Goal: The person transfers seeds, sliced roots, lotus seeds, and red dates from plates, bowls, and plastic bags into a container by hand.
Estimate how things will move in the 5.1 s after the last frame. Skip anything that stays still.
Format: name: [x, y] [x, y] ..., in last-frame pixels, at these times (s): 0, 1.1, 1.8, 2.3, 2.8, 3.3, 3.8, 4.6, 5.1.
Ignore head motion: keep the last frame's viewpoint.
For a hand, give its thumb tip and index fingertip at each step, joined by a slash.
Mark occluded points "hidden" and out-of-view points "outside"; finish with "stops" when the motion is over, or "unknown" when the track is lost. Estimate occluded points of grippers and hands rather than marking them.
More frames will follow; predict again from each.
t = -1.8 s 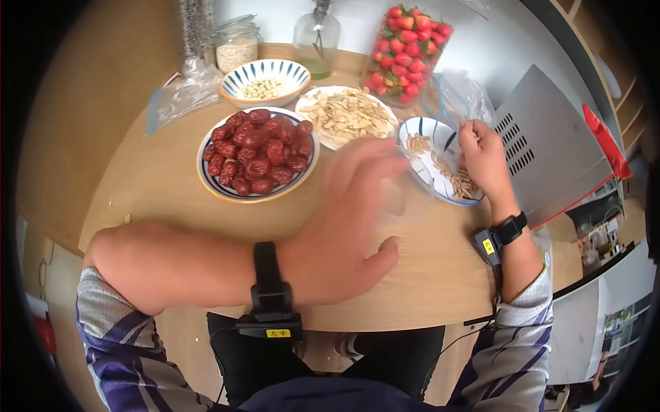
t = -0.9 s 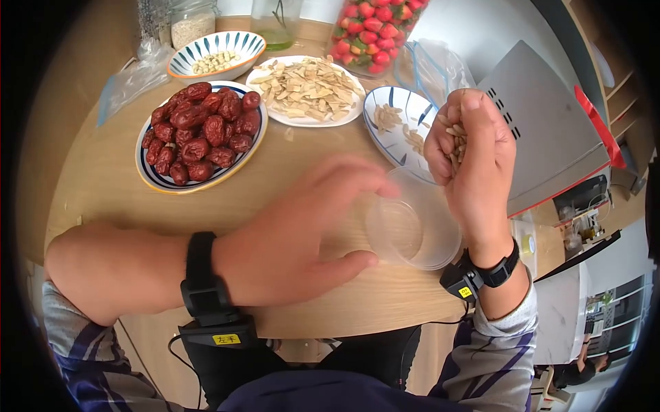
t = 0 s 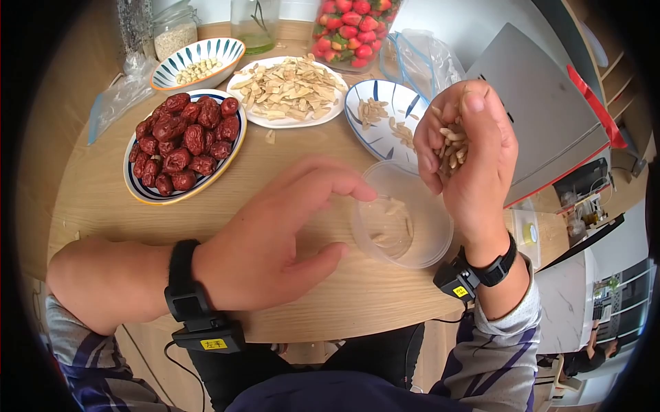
handful of pale oblong seeds: [452, 147] [389, 227] [389, 227] [389, 227] [389, 227] [389, 227] [389, 227] hidden hidden
right hand: [472, 87]/[445, 114] [479, 135]/[444, 151] [437, 113]/[432, 119] [422, 159]/[421, 148] [413, 160]/[425, 163] [411, 151]/[429, 167] [507, 77]/[498, 125] [527, 137]/[417, 139] [468, 105]/[447, 106]

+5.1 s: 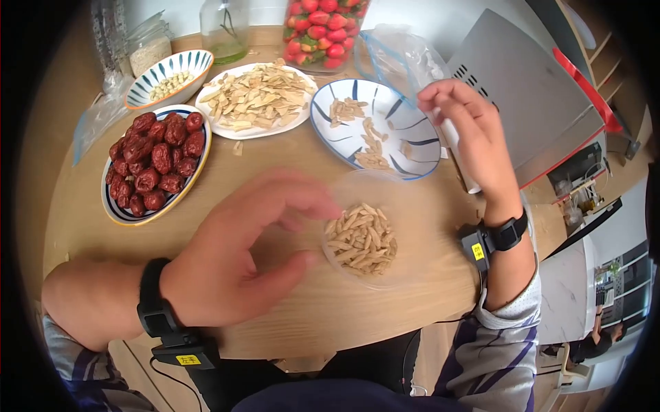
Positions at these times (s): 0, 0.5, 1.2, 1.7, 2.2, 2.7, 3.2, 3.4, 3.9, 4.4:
clear round plastic container: [375, 230] [375, 230] [341, 221] [341, 221] stops
left hand: [300, 258]/[332, 213] [297, 259]/[323, 213] [275, 241]/[291, 187] [280, 241]/[295, 188] [280, 241]/[295, 190] [280, 242]/[293, 189] [281, 244]/[299, 191] [284, 244]/[298, 192] [283, 243]/[297, 192] [281, 239]/[294, 193]
right hand: [444, 96]/[421, 99] [466, 225]/[462, 219] [422, 189]/[419, 184] [424, 196]/[420, 187] [421, 216]/[412, 209] [381, 111]/[370, 106] [351, 170]/[342, 144] [350, 175]/[355, 153] [347, 174]/[365, 160] [351, 179]/[382, 172]

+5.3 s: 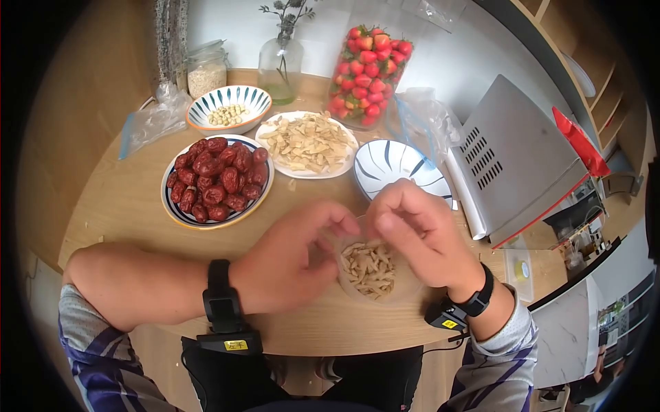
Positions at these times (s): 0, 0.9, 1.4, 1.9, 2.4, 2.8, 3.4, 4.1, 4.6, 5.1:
right hand: [377, 218]/[379, 226] [422, 184]/[408, 197] [407, 211]/[420, 210] [410, 211]/[418, 218] [463, 154]/[456, 200] [419, 178]/[385, 224] [409, 184]/[403, 208] [426, 240]/[402, 221] [417, 239]/[417, 225] [419, 237]/[423, 227]

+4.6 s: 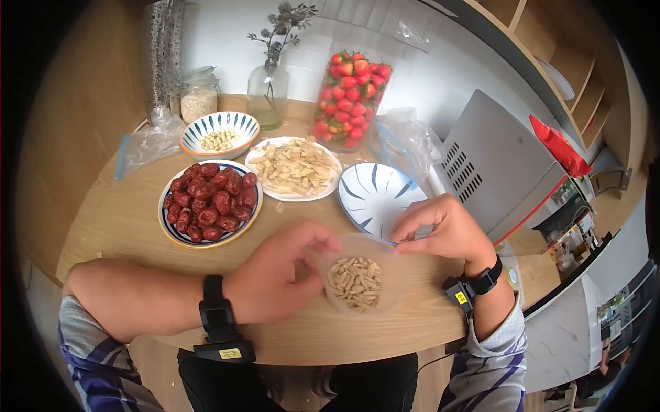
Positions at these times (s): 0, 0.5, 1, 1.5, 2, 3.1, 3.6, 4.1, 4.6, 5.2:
clear round plastic container: [364, 273] [363, 273] [361, 273] [363, 273] [343, 239] [423, 157] [436, 136] [384, 136] [341, 237] [339, 248]
clear zip bag with blue seal: [404, 143] [404, 143] [404, 143] [404, 146] [378, 184] [418, 188] [429, 195] [431, 187] [390, 180] [413, 184]
left hand: [317, 279]/[332, 248] [317, 278]/[334, 248] [319, 279]/[337, 248] [328, 304]/[340, 245] [344, 279]/[327, 193] [424, 197]/[406, 86] [431, 155]/[416, 72] [375, 163]/[357, 85] [342, 281]/[331, 196] [341, 293]/[320, 211]
right hand: [398, 253]/[398, 240] [400, 251]/[404, 241] [384, 265]/[384, 257] [411, 174]/[424, 170] [412, 187]/[421, 198] [443, 172]/[441, 188] [462, 162]/[457, 176] [468, 157]/[461, 167] [401, 240]/[408, 178] [411, 221]/[411, 186]

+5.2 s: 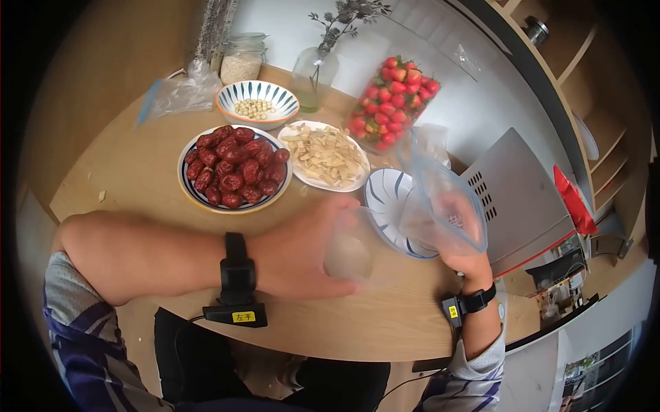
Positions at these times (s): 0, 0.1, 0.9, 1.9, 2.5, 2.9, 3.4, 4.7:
clear round plastic container: [361, 245] [360, 247] [370, 255] [391, 277] [396, 282] [383, 270] [379, 264] [376, 268]
clear zip bag with blue seal: [438, 201] [430, 220] [428, 199] [400, 245] [398, 255] [397, 246] [400, 241] [402, 238]
left hand: [352, 289]/[350, 204] [353, 290]/[351, 205] [357, 297]/[359, 213] [363, 307]/[381, 221] [361, 312]/[388, 217] [355, 302]/[380, 212] [356, 295]/[376, 212] [357, 301]/[378, 213]
right hand: [427, 235]/[436, 203] [422, 237]/[428, 202] [428, 211]/[443, 189] [433, 226]/[438, 223] [441, 233]/[445, 221] [435, 227]/[445, 221] [432, 220]/[440, 205] [447, 213]/[453, 199]

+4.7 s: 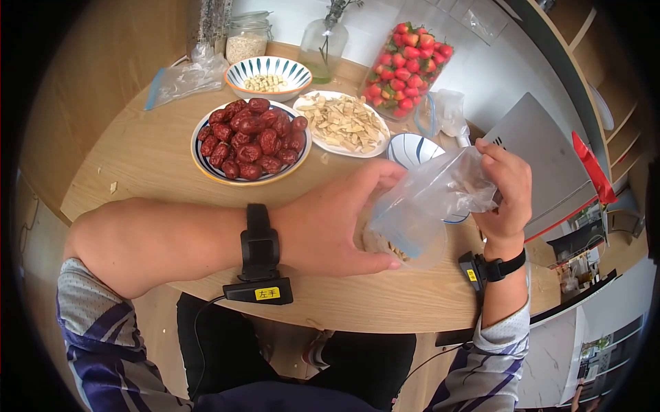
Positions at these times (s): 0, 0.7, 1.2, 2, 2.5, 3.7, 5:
clear zip bag with blue seal: [428, 201] [433, 199] [430, 200] [433, 188] [432, 186] [445, 165] [468, 138]
left hand: [386, 268]/[403, 174] [386, 267]/[405, 176] [385, 268]/[403, 178] [401, 218]/[405, 181] [399, 210]/[406, 181] [378, 200]/[391, 172] [379, 201]/[400, 173]
right hand: [471, 174]/[479, 157] [473, 167]/[485, 149] [460, 173]/[477, 146] [454, 192]/[483, 134] [484, 187]/[477, 164] [517, 161]/[518, 138] [516, 155]/[502, 146]

